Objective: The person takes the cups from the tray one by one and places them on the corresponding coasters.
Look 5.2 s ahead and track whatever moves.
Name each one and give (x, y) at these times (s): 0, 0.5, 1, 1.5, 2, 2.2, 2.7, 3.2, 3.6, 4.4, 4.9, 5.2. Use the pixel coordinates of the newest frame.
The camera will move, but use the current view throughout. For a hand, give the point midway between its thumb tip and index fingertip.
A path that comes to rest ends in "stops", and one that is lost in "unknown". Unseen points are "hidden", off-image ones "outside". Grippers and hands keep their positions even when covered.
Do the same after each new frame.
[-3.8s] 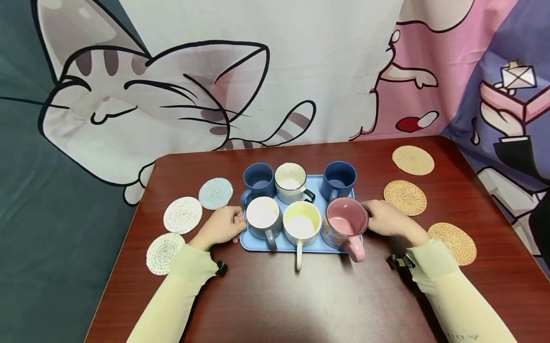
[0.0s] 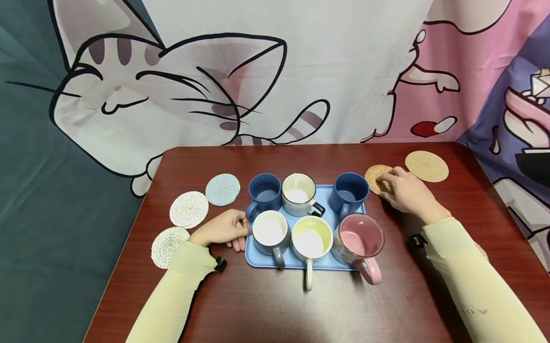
orange woven coaster: (383, 180) (365, 168) (350, 163) (346, 166) stops
tan round coaster: (426, 166) (426, 166) (426, 166) (426, 166) (426, 166) (426, 166) (426, 166) (426, 166) (425, 166) (419, 166) (407, 167) (398, 168)
right hand: (380, 188) (364, 175) (349, 170) (343, 172) (346, 170) (351, 168) (383, 164) (417, 167) (421, 168) (416, 169) (404, 170) (395, 171)

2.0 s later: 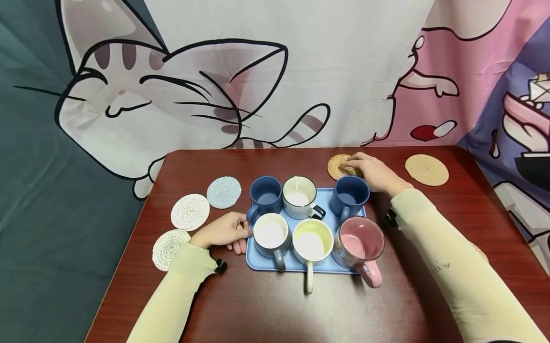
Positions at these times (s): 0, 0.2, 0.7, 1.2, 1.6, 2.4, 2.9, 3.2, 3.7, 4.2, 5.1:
tan round coaster: (426, 170) (426, 170) (426, 170) (426, 169) (424, 169) (419, 170) (407, 170) (398, 171) (386, 172) (375, 171) (365, 169)
right hand: (346, 172) (352, 171) (383, 167) (417, 171) (421, 171) (416, 172) (404, 173) (395, 174) (382, 176) (371, 175) (361, 175)

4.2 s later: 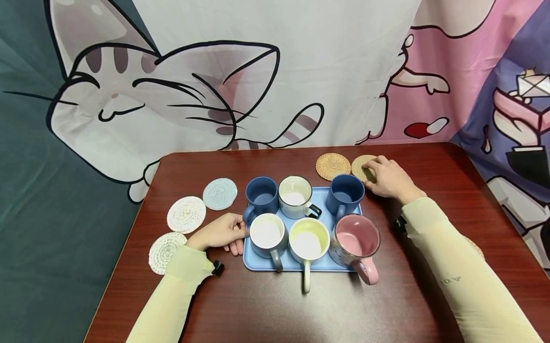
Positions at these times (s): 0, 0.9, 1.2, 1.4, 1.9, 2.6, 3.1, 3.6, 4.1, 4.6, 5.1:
right hand: (366, 174) (356, 174) (355, 174) (357, 173) (359, 172) (363, 174) (382, 182) (415, 210) (447, 247) (449, 258) (443, 253)

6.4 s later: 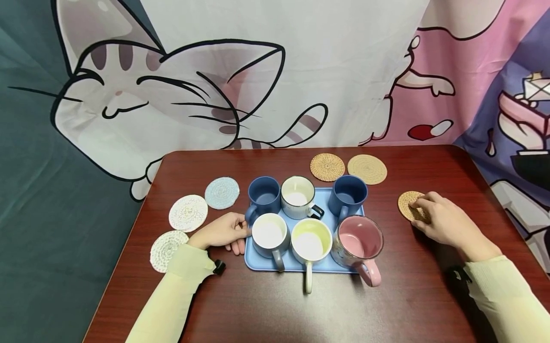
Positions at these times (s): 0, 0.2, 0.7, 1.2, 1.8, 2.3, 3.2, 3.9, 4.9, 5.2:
orange woven coaster: (418, 209) (414, 203) (409, 188) (406, 179) (406, 173) stops
right hand: (415, 217) (413, 210) (405, 194) (403, 183) (403, 177) (402, 176) (405, 176) (390, 196) (367, 229) (364, 232)

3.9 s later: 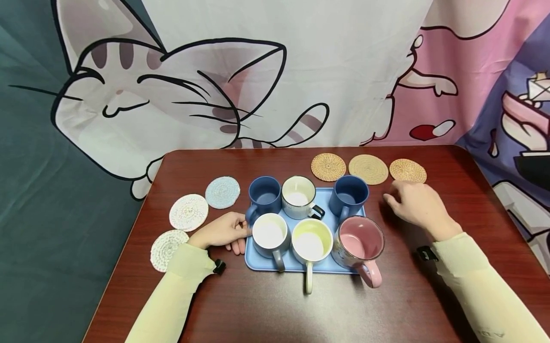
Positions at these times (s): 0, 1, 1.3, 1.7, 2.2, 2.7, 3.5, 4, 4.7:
light blue coaster: (223, 192) (223, 192) (223, 192) (223, 192) (223, 192) (223, 193) (228, 187) (245, 177) (265, 171)
left hand: (249, 235) (250, 235) (250, 235) (250, 234) (241, 222) (224, 202) (229, 194) (244, 183) (260, 177)
right hand: (392, 196) (368, 230) (365, 233) stops

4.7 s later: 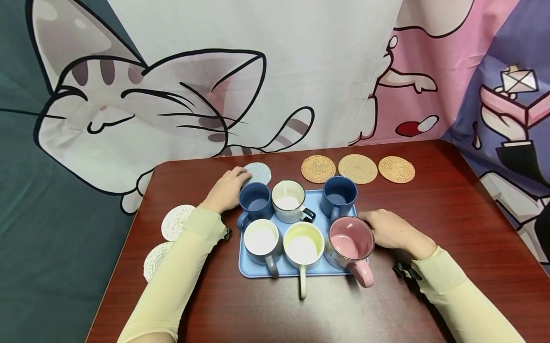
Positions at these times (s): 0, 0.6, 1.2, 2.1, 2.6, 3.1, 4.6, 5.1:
light blue coaster: (255, 176) (266, 175) stops
white woven coaster: (180, 223) (180, 223) (180, 223) (180, 223) (180, 223) (181, 222) (197, 213) (211, 202)
left hand: (250, 183) (259, 182) (261, 181) (239, 193) (211, 211) (188, 224) (196, 221) (210, 208)

